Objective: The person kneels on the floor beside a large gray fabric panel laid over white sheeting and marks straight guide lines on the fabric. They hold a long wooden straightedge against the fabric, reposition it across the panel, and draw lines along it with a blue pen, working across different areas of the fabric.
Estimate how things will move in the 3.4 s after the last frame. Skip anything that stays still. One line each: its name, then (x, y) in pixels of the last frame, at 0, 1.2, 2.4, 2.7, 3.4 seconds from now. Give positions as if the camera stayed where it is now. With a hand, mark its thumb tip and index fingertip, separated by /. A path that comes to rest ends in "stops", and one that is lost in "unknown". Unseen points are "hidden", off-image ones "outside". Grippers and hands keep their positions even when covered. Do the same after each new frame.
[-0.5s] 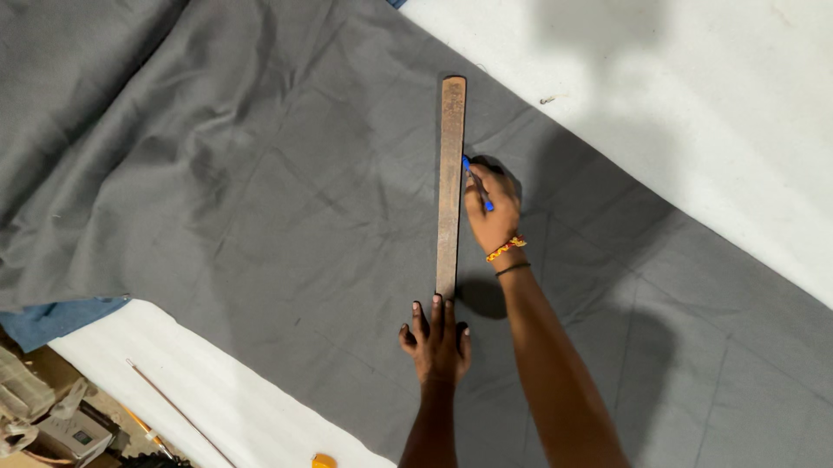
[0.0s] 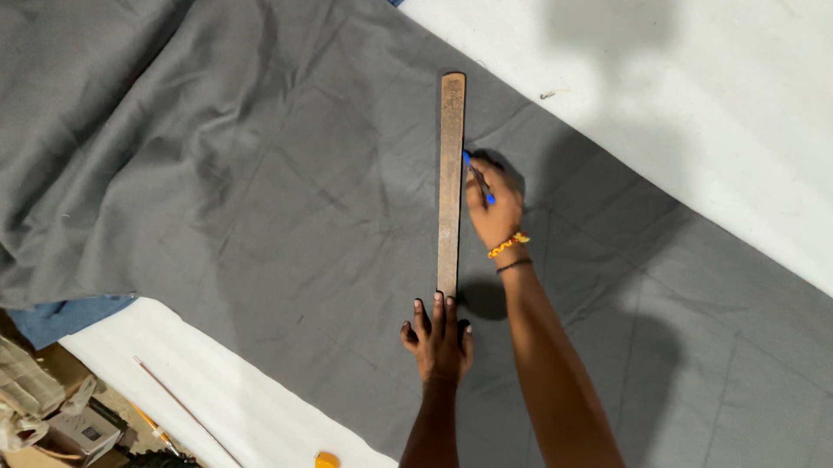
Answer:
long wooden straightedge: (448, 231) (447, 252) (445, 314) (445, 311) (443, 303)
blue pen: (479, 178) (498, 286) (472, 400) (470, 309) (598, 437)
left hand: (466, 327)/(448, 299) (468, 315)/(448, 284) (428, 392)/(439, 351) (429, 392)/(438, 350) (444, 403)/(424, 363)
right hand: (475, 182)/(475, 165) (494, 285)/(498, 272) (461, 393)/(460, 383) (467, 311)/(466, 298) (577, 445)/(586, 429)

